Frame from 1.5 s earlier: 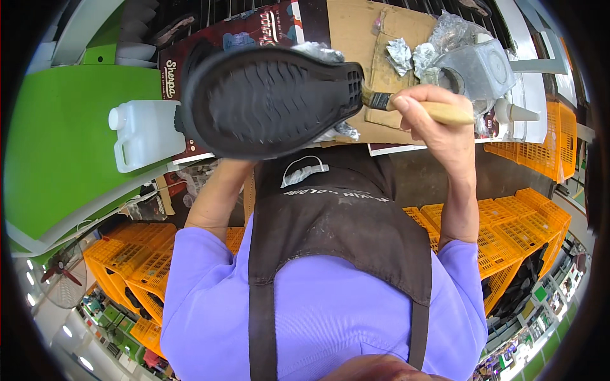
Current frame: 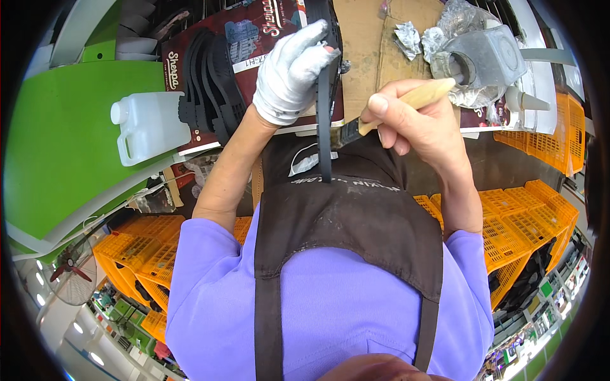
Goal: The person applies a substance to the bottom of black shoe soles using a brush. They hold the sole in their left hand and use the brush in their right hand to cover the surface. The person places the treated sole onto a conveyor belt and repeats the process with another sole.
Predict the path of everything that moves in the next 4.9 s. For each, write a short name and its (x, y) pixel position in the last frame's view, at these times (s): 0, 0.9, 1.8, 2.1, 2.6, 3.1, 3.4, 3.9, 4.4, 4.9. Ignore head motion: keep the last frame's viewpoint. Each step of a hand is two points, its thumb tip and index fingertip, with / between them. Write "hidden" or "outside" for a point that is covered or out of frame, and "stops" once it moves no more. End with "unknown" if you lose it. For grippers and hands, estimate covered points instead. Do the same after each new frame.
black shoe sole: (325, 90) (332, 76) (344, 95) (347, 93) (327, 82) (321, 76) (318, 77) (318, 81) (324, 71) (312, 81)
wooden-handled brush: (393, 108) (418, 97) (425, 71) (416, 68) (409, 78) (351, 119) (351, 133) (359, 101) (366, 66) (360, 58)
left hand: (324, 61)/(333, 49) (283, 65)/(339, 65) (310, 86)/(349, 88) (329, 96)/(352, 90) (276, 65)/(331, 61) (282, 64)/(320, 56) (284, 65)/(321, 58) (286, 69)/(326, 69) (311, 87)/(314, 53) (284, 77)/(321, 68)
right hand: (367, 96)/(367, 120) (415, 125)/(411, 116) (417, 79)/(410, 66) (404, 66)/(407, 51) (399, 79)/(395, 66) (346, 130)/(338, 114) (349, 148)/(335, 138) (350, 110)/(345, 96) (357, 56)/(350, 68) (355, 69)/(344, 55)

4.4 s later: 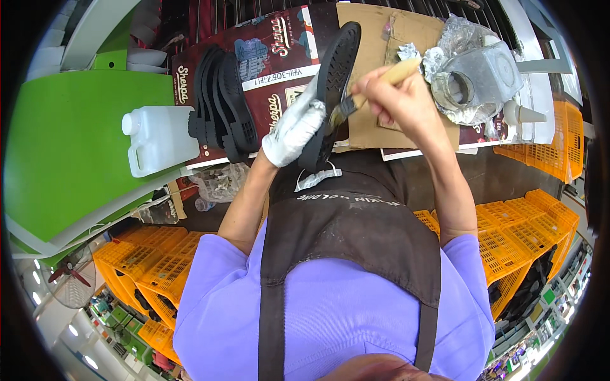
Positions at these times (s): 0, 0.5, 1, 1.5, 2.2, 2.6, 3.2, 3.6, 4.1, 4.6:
black shoe sole: (332, 93) (320, 103) (320, 103) (322, 103) (296, 92) (302, 94) (314, 91) (348, 35) hidden hidden
wooden-handled brush: (372, 90) (366, 83) (368, 96) (383, 86) (418, 98) (416, 97) (431, 101) (437, 105) (441, 127) (414, 112)
left hand: (320, 109)/(322, 76) (293, 98)/(328, 90) (287, 90)/(324, 90) (288, 93)/(324, 91) (261, 104)/(289, 97) (263, 101)/(293, 93) (279, 95)/(324, 91) (286, 48)/(368, 62) unknown
right hand: (363, 80)/(357, 92) (361, 93)/(351, 80) (367, 108)/(354, 98) (372, 89)/(364, 78) (434, 102)/(422, 92) (430, 100)/(418, 90) (436, 100)/(428, 93) (443, 105)/(437, 99) (447, 126)/(441, 120) (419, 111)/(412, 105)

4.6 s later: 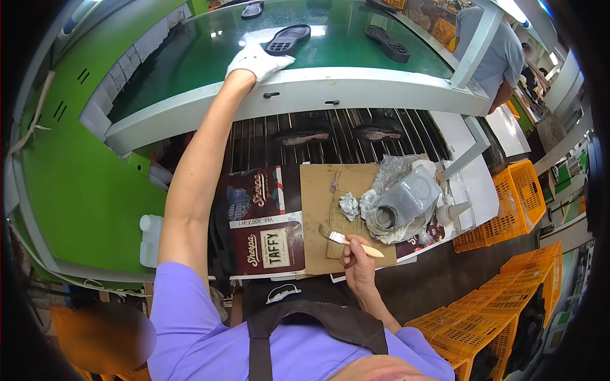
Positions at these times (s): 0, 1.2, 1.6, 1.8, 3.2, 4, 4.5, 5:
wooden-handled brush: (351, 242) (317, 236) (316, 236) (316, 237) (313, 241) (311, 244) stops
left hand: (290, 60)/(249, 33) (287, 49)/(275, 46) (289, 49)/(275, 44) (290, 49)/(277, 44) (286, 48)/(272, 46) (283, 50)/(254, 36) (277, 40)/(265, 44) (289, 48)/(275, 54)
right hand: (354, 241)/(349, 237) (334, 230)/(309, 232) (325, 231)/(310, 233) (326, 231)/(311, 233) (320, 235)/(308, 238) (320, 238)/(307, 241) stops

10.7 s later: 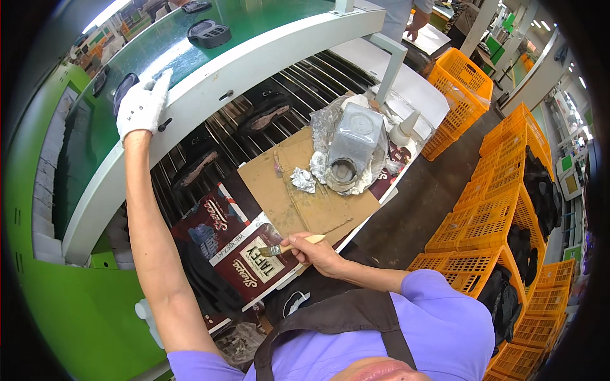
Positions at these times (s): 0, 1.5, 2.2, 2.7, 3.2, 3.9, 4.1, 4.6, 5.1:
wooden-handled brush: (292, 245) (291, 244) (287, 244) (291, 247) (296, 254) (288, 251) (284, 250) (281, 252) (288, 255)
right hand: (292, 238)/(284, 245) (291, 238)/(284, 245) (288, 237)/(281, 245) (292, 239)/(284, 246) (297, 247)/(289, 254) (288, 245)/(280, 253) (282, 245)/(276, 252) (279, 246)/(272, 253) (285, 250)/(278, 257)

